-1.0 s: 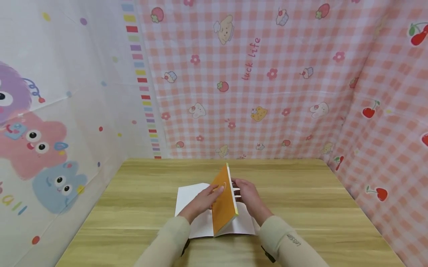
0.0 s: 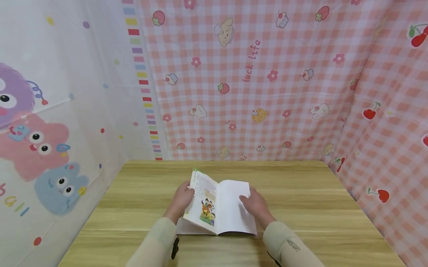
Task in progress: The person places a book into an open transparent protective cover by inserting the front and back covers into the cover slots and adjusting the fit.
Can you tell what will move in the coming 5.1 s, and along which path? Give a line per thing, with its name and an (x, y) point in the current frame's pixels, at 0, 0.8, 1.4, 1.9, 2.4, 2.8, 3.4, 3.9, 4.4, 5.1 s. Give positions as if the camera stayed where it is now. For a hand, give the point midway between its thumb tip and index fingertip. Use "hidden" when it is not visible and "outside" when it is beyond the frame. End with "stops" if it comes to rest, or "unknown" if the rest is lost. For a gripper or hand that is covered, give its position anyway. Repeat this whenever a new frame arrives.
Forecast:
children's storybook with purple cover: (217, 208) (217, 207) (217, 208) (217, 207) (213, 206) (211, 207) (210, 206) stops
transparent protective book cover: hidden (242, 219) (242, 219) (242, 219) (242, 219) (242, 219) (242, 219) (234, 198) (235, 200) (240, 203)
left hand: (194, 184) (195, 190) (215, 192) (208, 197) (219, 192) (220, 196) (220, 197) (220, 199) (219, 201) (222, 205)
right hand: (244, 189) (235, 188) (236, 185) (235, 185) (228, 189) (225, 196) (228, 195) (233, 196) (235, 205) (236, 205)

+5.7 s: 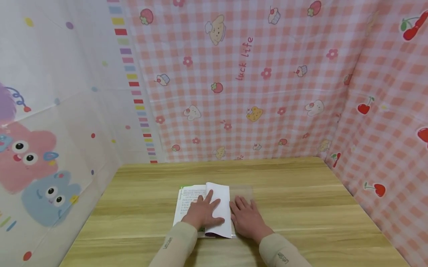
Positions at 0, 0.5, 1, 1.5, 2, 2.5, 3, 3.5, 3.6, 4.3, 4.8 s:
left hand: (220, 206) (219, 203) (218, 204) (216, 202) (217, 203) (218, 203) (219, 203) (213, 197) stops

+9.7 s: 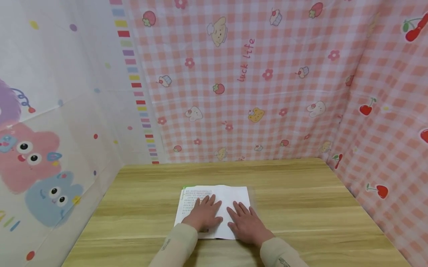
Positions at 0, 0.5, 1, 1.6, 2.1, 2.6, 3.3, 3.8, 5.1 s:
left hand: (220, 207) (222, 208) (222, 208) (222, 209) (222, 210) (222, 209) (222, 206) (222, 202) (222, 197)
right hand: (227, 212) (228, 210) (232, 209) (233, 208) (256, 199) (257, 197) (256, 196) (254, 196) (245, 192)

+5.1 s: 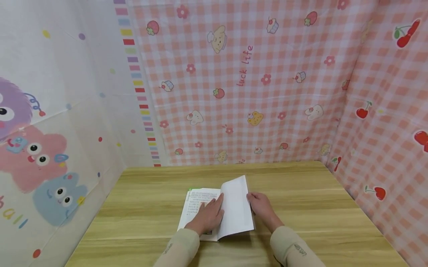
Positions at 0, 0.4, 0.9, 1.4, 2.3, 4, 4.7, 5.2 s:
children's storybook with purple cover: (219, 212) (222, 212) (221, 211) (216, 212) (212, 212) (208, 213) stops
transparent protective book cover: (245, 207) (244, 205) (235, 205) (225, 207) (214, 211) (208, 213) stops
left hand: (222, 198) (227, 200) (225, 190) (227, 183) (207, 191) (192, 202) (199, 202) (204, 204)
right hand: (244, 193) (245, 189) (237, 184) (227, 190) (225, 201) (221, 217) (223, 215) (229, 209)

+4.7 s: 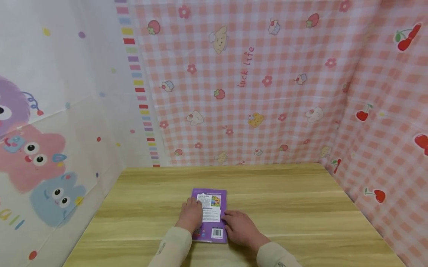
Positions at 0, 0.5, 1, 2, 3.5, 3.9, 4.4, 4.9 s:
children's storybook with purple cover: (207, 215) (208, 214) (207, 215) (201, 209) (234, 203) (231, 207) (229, 212) (229, 215)
transparent protective book cover: (207, 215) (208, 214) (207, 215) (201, 209) (234, 203) (231, 207) (229, 212) (229, 215)
left hand: (198, 203) (204, 206) (218, 208) (216, 211) (215, 190) (210, 197) (208, 201) (220, 211)
right hand: (222, 217) (229, 211) (239, 208) (239, 210) (252, 195) (250, 196) (246, 200) (240, 208)

